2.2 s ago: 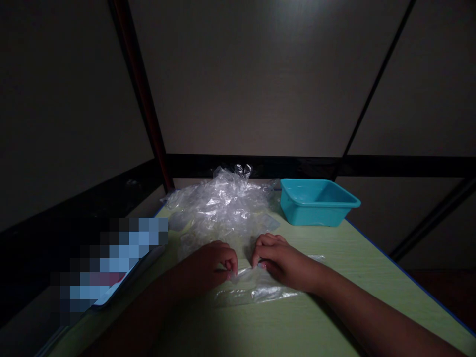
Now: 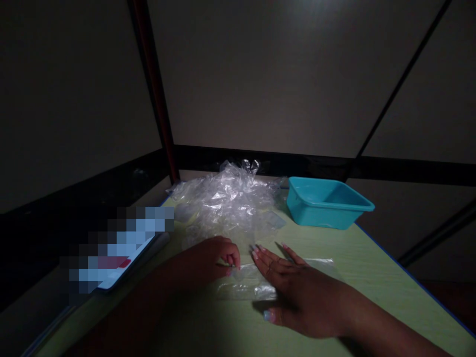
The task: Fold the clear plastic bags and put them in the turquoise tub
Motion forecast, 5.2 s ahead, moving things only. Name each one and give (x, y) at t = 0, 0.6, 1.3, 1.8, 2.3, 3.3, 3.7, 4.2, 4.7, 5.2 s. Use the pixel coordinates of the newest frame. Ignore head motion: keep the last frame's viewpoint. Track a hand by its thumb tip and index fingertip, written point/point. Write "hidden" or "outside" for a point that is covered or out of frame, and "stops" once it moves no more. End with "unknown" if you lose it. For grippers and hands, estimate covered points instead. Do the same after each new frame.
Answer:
clear plastic bag: (269, 279) (278, 286) (282, 290) (280, 290) (278, 290) (264, 287) (263, 281) (260, 281) (263, 279) (271, 284)
left hand: (226, 270)/(237, 271) (311, 320)/(289, 255) (321, 295)/(300, 247) (296, 307)/(283, 256) (268, 301)/(255, 259) (254, 311)/(249, 267) (243, 309)/(247, 267) (242, 305)/(245, 267) (244, 305)/(246, 269) (247, 308)/(251, 273)
right hand: (271, 326)/(253, 256) (276, 335)/(246, 281) (268, 326)/(250, 272) (270, 345)/(248, 268) (265, 347)/(253, 260) (264, 333)/(252, 253) (241, 306)/(237, 261) (260, 288)/(259, 252) (253, 306)/(248, 262) (312, 272)/(305, 254)

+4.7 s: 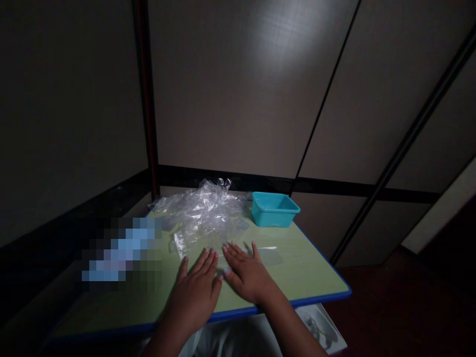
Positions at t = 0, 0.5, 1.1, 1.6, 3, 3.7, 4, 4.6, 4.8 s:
clear plastic bag: (232, 259) (237, 263) (245, 261) (243, 263) (245, 262) stops
left hand: (219, 277)/(221, 257) (222, 278)/(224, 259) (225, 245)/(237, 234) (238, 270)/(250, 250) (243, 294)/(256, 265) (243, 295)/(256, 264) unknown
right hand: (225, 272)/(222, 250) (261, 251)/(259, 242) (272, 251)/(275, 248) (272, 252)/(275, 250) (275, 248)/(280, 255) (274, 235)/(277, 244) (268, 233)/(270, 238) (257, 245)/(251, 243) (253, 250)/(248, 244)

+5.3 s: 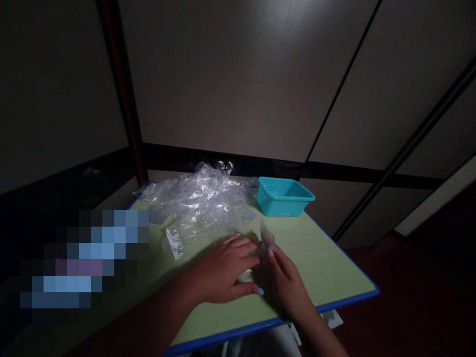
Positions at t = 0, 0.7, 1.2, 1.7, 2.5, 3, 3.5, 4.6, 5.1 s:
clear plastic bag: (253, 261) (236, 266) (229, 269) (222, 274) (218, 276) stops
left hand: (258, 292)/(264, 262) (224, 300)/(238, 267) (220, 304)/(235, 269) (199, 304)/(212, 263) (201, 317)/(210, 301) (199, 315)/(211, 301) (196, 310)/(210, 302) (196, 310)/(211, 295) (196, 306)/(214, 272)
right hand: (268, 252)/(263, 234) (260, 259)/(254, 236) (259, 276)/(232, 249) (253, 275)/(223, 257) (240, 278)/(217, 257) (238, 279)/(218, 256) (240, 280)/(219, 257) (226, 289)/(218, 261) (222, 294)/(217, 265)

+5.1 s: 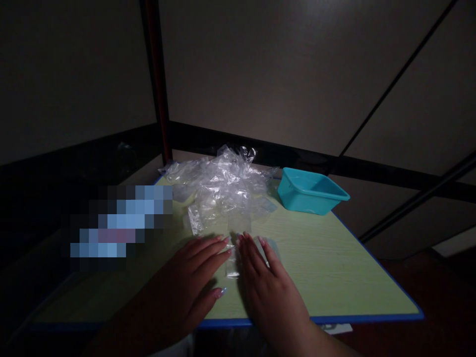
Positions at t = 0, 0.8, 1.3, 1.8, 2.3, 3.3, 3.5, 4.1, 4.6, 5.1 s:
clear plastic bag: (237, 261) (240, 260) (244, 259) (245, 260) (245, 258) (245, 259) (245, 259) (246, 261) stops
left hand: (214, 287)/(235, 257) (219, 292)/(238, 276) (219, 292)/(241, 276) (220, 292)/(240, 275) (219, 293)/(238, 279) (216, 302)/(235, 284) stops
right hand: (240, 281)/(236, 251) (266, 270)/(256, 248) (282, 307)/(271, 277) (283, 304)/(272, 274) (264, 306)/(245, 276) (263, 302)/(245, 279) (259, 304)/(244, 279) (256, 313)/(245, 282) (260, 312)/(245, 282) (254, 322)/(243, 283)

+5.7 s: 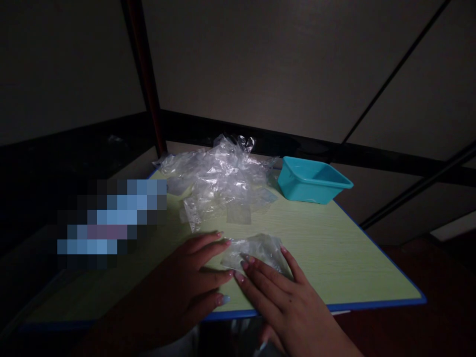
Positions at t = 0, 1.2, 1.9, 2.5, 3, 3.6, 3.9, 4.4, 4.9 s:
clear plastic bag: (247, 255) (248, 253) (246, 252) (247, 251) (249, 253) (265, 255) (271, 259) (269, 258) (266, 256)
left hand: (216, 294)/(232, 279) (219, 290)/(237, 258) (224, 289)/(241, 257) (225, 291)/(241, 257) (225, 291)/(241, 257) (275, 311)/(285, 261) (304, 334)/(290, 256) (309, 348)/(308, 258) (285, 294)/(279, 246)
right hand: (252, 327)/(240, 277) (252, 326)/(243, 276) (251, 308)/(248, 257) (244, 287)/(262, 240) (253, 289)/(269, 242) (264, 280)/(292, 240) (273, 275)/(295, 238) (273, 268)/(282, 234) (268, 273)/(277, 241)

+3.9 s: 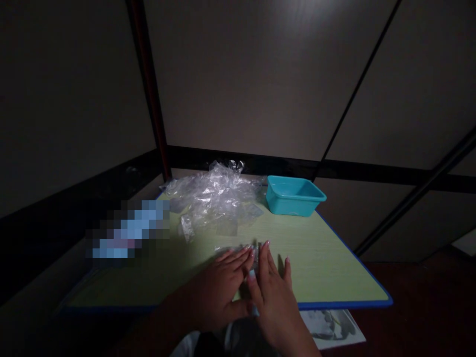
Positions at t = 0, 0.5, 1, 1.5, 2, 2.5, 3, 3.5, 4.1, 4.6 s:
left hand: (260, 315)/(260, 258) (270, 332)/(274, 260) (255, 290)/(255, 252) (233, 268)/(236, 240) (246, 267)/(256, 237) (243, 277)/(255, 244) (242, 273)/(256, 247) (244, 270)/(255, 241) (241, 268)/(257, 247) (242, 265)/(256, 244)
right hand: (247, 275)/(264, 243) (247, 270)/(259, 243) (244, 275)/(256, 249) (247, 269)/(258, 243) (250, 272)/(258, 239) (251, 274)/(258, 238) (259, 299)/(255, 261) (258, 296)/(252, 259) (256, 293)/(250, 260) (256, 292)/(255, 256)

